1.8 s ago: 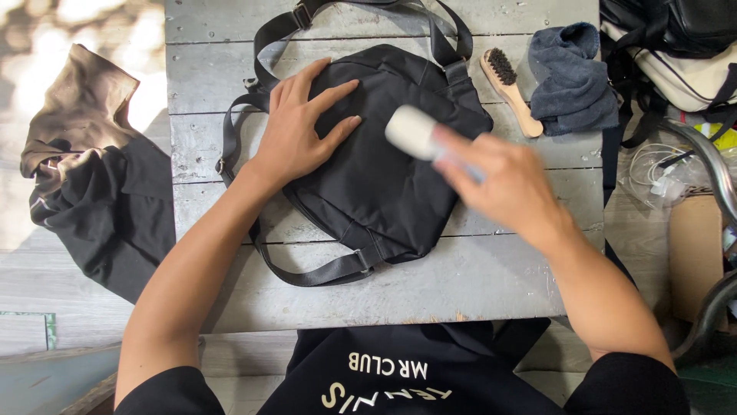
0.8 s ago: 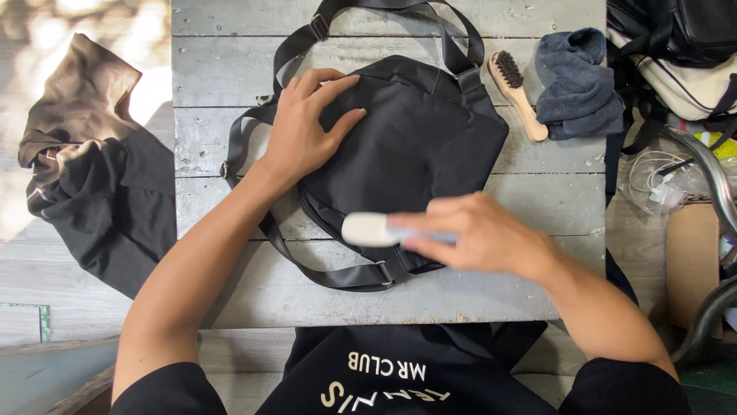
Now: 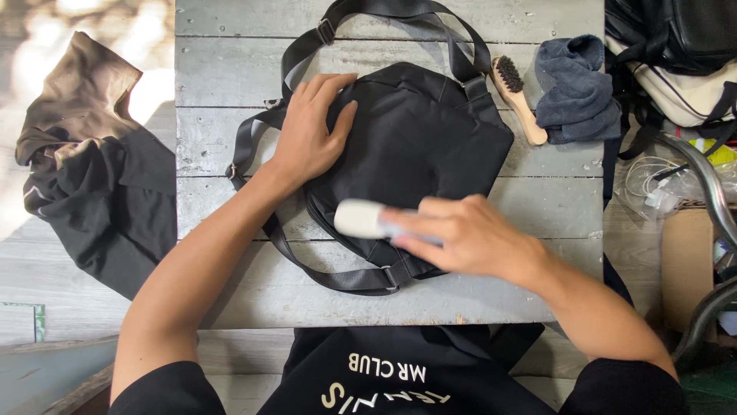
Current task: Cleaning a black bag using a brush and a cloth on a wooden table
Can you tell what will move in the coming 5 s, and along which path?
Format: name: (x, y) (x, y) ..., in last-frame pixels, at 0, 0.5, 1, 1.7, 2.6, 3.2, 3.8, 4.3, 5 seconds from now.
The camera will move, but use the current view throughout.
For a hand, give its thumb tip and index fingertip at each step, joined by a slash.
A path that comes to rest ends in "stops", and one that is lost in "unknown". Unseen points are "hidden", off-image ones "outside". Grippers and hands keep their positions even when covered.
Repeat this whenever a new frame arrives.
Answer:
black backpack: (401, 167) (393, 171) (385, 176) (392, 164) stops
white brush with grey-blue handle: (389, 224) (341, 203) (339, 143) (329, 186) (361, 189) (536, 188) (516, 200) stops
dark blue cloth: (575, 90) (575, 90) (575, 90) (575, 90) (575, 90) (575, 90) (575, 90) (549, 76) (369, 180)
left hand: (352, 104)/(354, 78) (330, 94)/(337, 87) (329, 90)/(336, 87) (323, 84)/(333, 73) (330, 86)/(340, 78) (333, 84)/(341, 76) (332, 85)/(340, 78) (333, 87)/(338, 80) (334, 90)/(338, 85)
right hand: (403, 244)/(382, 214) (367, 221)/(341, 194) (373, 153)/(360, 130) (355, 201)/(335, 175) (382, 208)/(361, 179) (536, 213)/(566, 200) (529, 105)/(536, 89) (552, 78)/(559, 56) (346, 230)/(327, 214)

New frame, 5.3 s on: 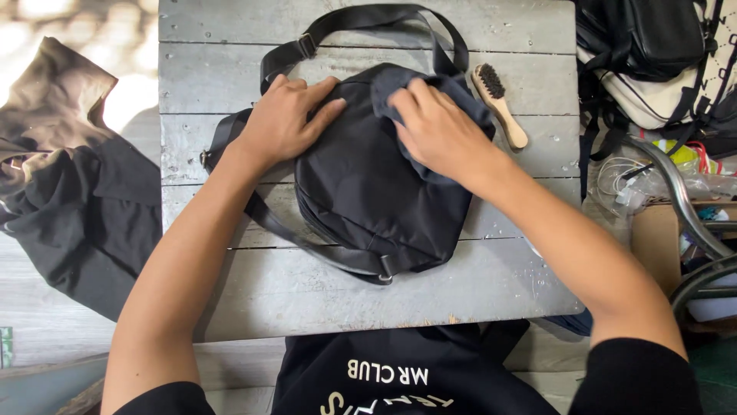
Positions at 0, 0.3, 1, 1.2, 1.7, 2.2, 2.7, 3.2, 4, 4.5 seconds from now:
black backpack: (382, 171) (395, 156) (387, 155) (390, 155) (383, 165) (383, 157) (371, 148) (348, 152) (327, 150) (328, 149)
white brush with grey-blue handle: (515, 197) (515, 197) (515, 197) (515, 197) (515, 197) (515, 197) (516, 210) (534, 124) (476, 153) (482, 143)
dark blue cloth: (428, 110) (384, 184) (427, 180) (423, 181) (460, 54) (554, 73) stops
left hand: (342, 104)/(331, 94) (341, 100)/(336, 87) (345, 104)/(331, 95) (347, 105)/(333, 95) (340, 108)/(337, 87) (363, 130)/(366, 91) (406, 273)/(431, 177) (295, 244)/(338, 256) (410, 221)/(433, 199) (411, 219)/(434, 197)
right hand: (399, 124)/(399, 108) (350, 223)/(344, 214) (395, 213)/(392, 201) (393, 213)/(388, 197) (469, 63)/(469, 39) (533, 95)/(561, 78) (494, 213)/(511, 224) (498, 155)/(491, 133) (467, 182)/(455, 158) (472, 170)/(460, 142)

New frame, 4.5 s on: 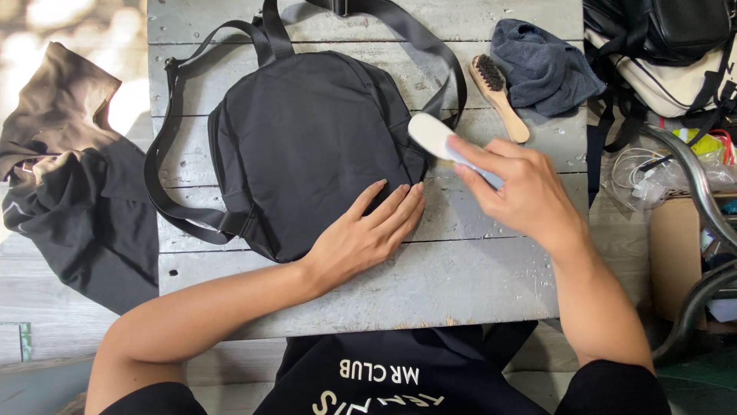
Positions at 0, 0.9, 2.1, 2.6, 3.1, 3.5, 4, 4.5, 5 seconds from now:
white brush with grey-blue handle: (455, 150) (423, 146) (433, 147) (438, 166) (440, 161) (422, 159) (437, 180) (453, 197) (451, 167)
left hand: (400, 223)/(422, 201) (400, 220)/(420, 202) (404, 222)/(421, 206) (405, 222)/(422, 208) (405, 220)/(422, 206) (405, 220)/(420, 208) (406, 222)/(419, 211) (410, 219)/(413, 214) (411, 219)/(412, 214)
right hand: (464, 171)/(450, 142) (428, 168)/(419, 138) (443, 166)/(429, 135) (443, 186)/(426, 155) (446, 183)/(432, 154) (426, 183)/(416, 150) (443, 202)/(425, 169) (462, 215)/(436, 186) (455, 186)/(437, 154)

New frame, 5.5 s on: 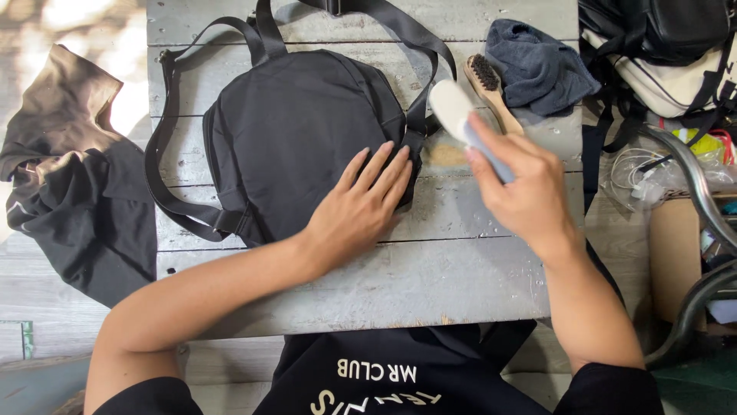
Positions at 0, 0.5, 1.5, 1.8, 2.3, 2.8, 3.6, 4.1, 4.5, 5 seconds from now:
black backpack: (306, 145) (300, 145) (334, 144) (344, 123) (340, 118) stops
white brush with grey-blue handle: (472, 129) (467, 126) (485, 115) (479, 119) (448, 176) (430, 172) (406, 191) (435, 189) (423, 196) (421, 198)
left hand: (396, 214)/(409, 165) (397, 206)/(407, 171) (298, 70)/(232, 72) (281, 98)/(217, 74) (399, 235)/(390, 175) (397, 247)/(395, 213) (362, 177)/(377, 141) stops
right hand: (464, 155)/(462, 120) (464, 147)/(460, 113) (481, 143)/(490, 105) (478, 143)/(486, 108) (459, 195)/(443, 163) (469, 164)/(422, 160) (439, 178)/(396, 181) (479, 179)/(427, 184) (457, 181)/(412, 191) (456, 182)/(407, 194)

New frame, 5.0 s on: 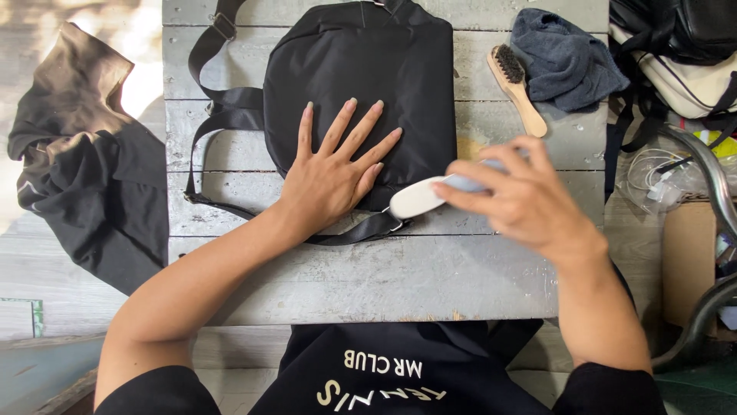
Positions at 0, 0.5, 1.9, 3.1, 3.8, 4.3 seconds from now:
white brush with grey-blue handle: (442, 191) (434, 202) (497, 96) (496, 119) stops
wooden brush with black bristles: (516, 90) (516, 90) (516, 90) (516, 90) (519, 83) (523, 103)
left hand: (380, 167)/(401, 130) (381, 168)/(402, 130) (374, 222)/(391, 202) (410, 160)/(417, 145) (383, 145)/(407, 118) (378, 138)/(398, 115)
right hand: (478, 176)/(429, 187) (449, 190)/(416, 197) (493, 124)/(494, 94) (410, 197)/(418, 167) (524, 107)/(534, 106) (519, 123)/(525, 108)

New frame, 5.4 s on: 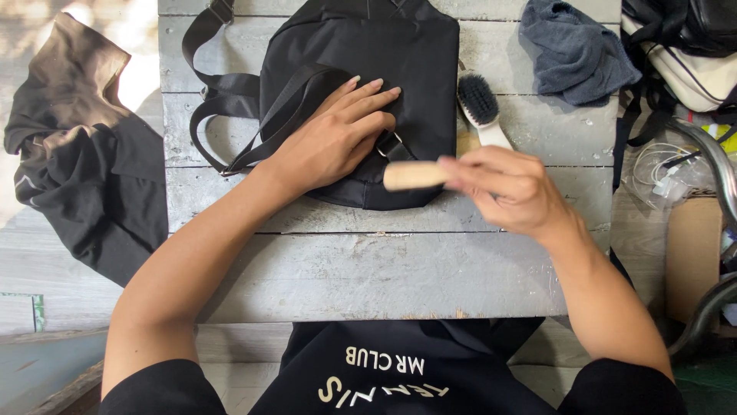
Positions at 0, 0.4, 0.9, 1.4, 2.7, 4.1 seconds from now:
wooden brush with black bristles: (440, 174) (453, 163) (446, 176) (432, 160) (434, 178) (449, 174)
right hand: (451, 180)/(442, 166) (485, 160)/(459, 156) (474, 167)/(445, 170) (443, 163)/(433, 152) (443, 188)/(431, 168) (460, 183)/(446, 162)

